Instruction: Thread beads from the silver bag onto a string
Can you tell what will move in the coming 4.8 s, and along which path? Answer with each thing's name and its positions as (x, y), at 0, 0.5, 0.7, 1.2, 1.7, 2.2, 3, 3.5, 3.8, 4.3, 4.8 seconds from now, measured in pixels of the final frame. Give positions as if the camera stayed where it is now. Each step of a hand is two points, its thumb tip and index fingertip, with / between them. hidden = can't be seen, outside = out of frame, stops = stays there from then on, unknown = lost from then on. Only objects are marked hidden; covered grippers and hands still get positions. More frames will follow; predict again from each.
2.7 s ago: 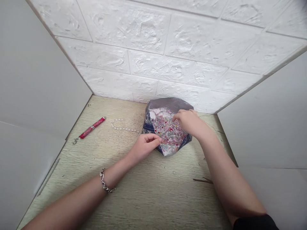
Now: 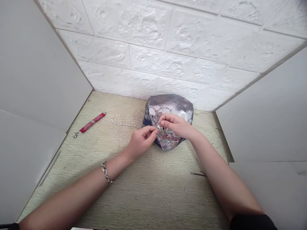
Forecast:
left hand: (157, 132)/(158, 135) (157, 131)/(159, 133) (157, 131)/(159, 133) (157, 131)/(156, 136) (157, 130)/(156, 135) (157, 128)/(158, 132) (156, 127)/(157, 132) (155, 127)/(155, 132) (155, 126)/(155, 131) (154, 125)/(147, 138) (155, 126)/(155, 131)
right hand: (161, 123)/(160, 125) (160, 129)/(158, 127) (160, 130)/(157, 128) (159, 131)/(157, 129) (159, 131)/(157, 128) (157, 130)/(155, 130) (159, 128)/(154, 129) (159, 126)/(157, 129) (160, 127)/(158, 128) (156, 128)/(154, 128) (159, 125)/(159, 128)

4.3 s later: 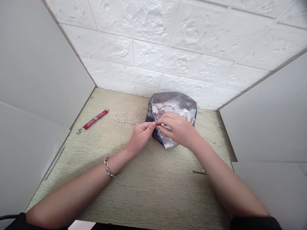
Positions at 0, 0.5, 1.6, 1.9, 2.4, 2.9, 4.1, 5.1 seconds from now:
small clear bead: hidden hidden hidden (164, 115) (162, 120) (160, 122) (158, 125) (157, 123)
left hand: (157, 123)/(150, 136) (158, 123)/(157, 129) (159, 125)/(159, 127) (159, 125)/(159, 125) (159, 125)/(160, 126) (159, 125)/(160, 127) (158, 127)/(156, 132) (158, 122)/(159, 128)
right hand: (159, 125)/(157, 126) (162, 123)/(161, 125) (162, 123)/(163, 125) (164, 115)/(164, 120) (163, 120)/(162, 120) (161, 122)/(161, 121) (159, 126)/(159, 125) (158, 125)/(157, 125)

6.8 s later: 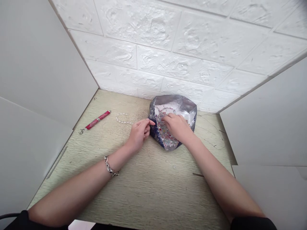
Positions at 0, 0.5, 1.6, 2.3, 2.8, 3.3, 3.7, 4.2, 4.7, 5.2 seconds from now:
small clear bead: hidden hidden (165, 118) (167, 123) (163, 128) (165, 141) (165, 142) (162, 129) stops
left hand: (150, 120)/(153, 125) (144, 116)/(158, 124) (156, 120)/(158, 130) (163, 134)/(162, 142) (164, 129)/(165, 133) (169, 143)/(165, 145) (170, 143)/(166, 145) (163, 129)/(162, 134) (161, 126)/(160, 132) (162, 127)/(161, 132)
right hand: (167, 121)/(162, 122) (163, 122)/(162, 123) (166, 119)/(165, 118) (168, 123)/(165, 123) (169, 126)/(166, 126) (174, 140)/(169, 140) (176, 141)/(172, 142) (166, 128)/(162, 127) (165, 129)/(161, 127) (164, 130)/(162, 128)

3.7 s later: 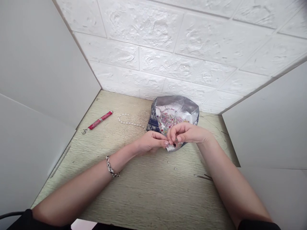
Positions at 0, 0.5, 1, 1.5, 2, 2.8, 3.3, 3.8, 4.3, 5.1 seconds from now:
small clear bead: (167, 142) (164, 130) (163, 128) stops
left hand: (172, 144)/(168, 146) (165, 130)/(164, 134) (163, 127)/(162, 132) (164, 128)/(163, 132) (163, 126)/(163, 130) (163, 129)/(163, 132) (163, 129)/(164, 132) (163, 129)/(164, 131) (162, 126)/(163, 129) (162, 127)/(162, 131)
right hand: (178, 142)/(174, 142) (168, 129)/(164, 128) (166, 129)/(163, 128) (166, 131)/(164, 129) (165, 131)/(164, 128) (164, 133)/(164, 128) (164, 133)/(164, 128) (164, 133)/(164, 129) (163, 129)/(161, 129) (183, 110)/(185, 112)

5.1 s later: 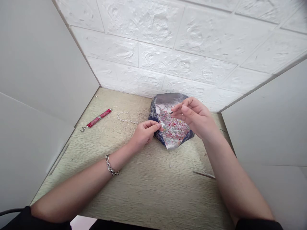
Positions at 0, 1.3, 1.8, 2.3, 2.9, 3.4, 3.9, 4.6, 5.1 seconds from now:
small clear bead: (161, 127) (159, 138) (164, 147) hidden hidden hidden hidden hidden hidden
left hand: (161, 124)/(161, 129) (154, 120)/(172, 131) (155, 121)/(177, 139) (169, 135)/(177, 141) (166, 128)/(168, 129) (162, 125)/(161, 128) (163, 126)/(163, 129) (165, 135)/(168, 136) (164, 135)/(165, 135)

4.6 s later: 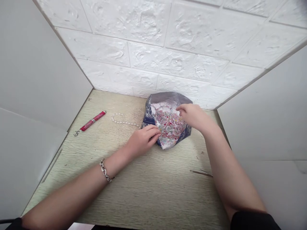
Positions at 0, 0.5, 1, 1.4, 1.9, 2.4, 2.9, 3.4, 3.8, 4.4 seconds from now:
left hand: (160, 136)/(163, 136) (159, 136)/(161, 136) (160, 137)/(162, 136) (160, 137)/(162, 137) (158, 135)/(161, 135) (159, 135)/(160, 134) (159, 135)/(161, 135) (159, 135)/(161, 135) (159, 136)/(161, 135) (157, 130)/(159, 131)
right hand: (183, 111)/(176, 112) (179, 114)/(172, 112) (183, 120)/(175, 121) (175, 116)/(165, 112) (169, 116)/(160, 115) (172, 117)/(165, 118) (163, 116)/(160, 117) (163, 116)/(161, 118) (162, 116)/(161, 118) (165, 113)/(162, 115)

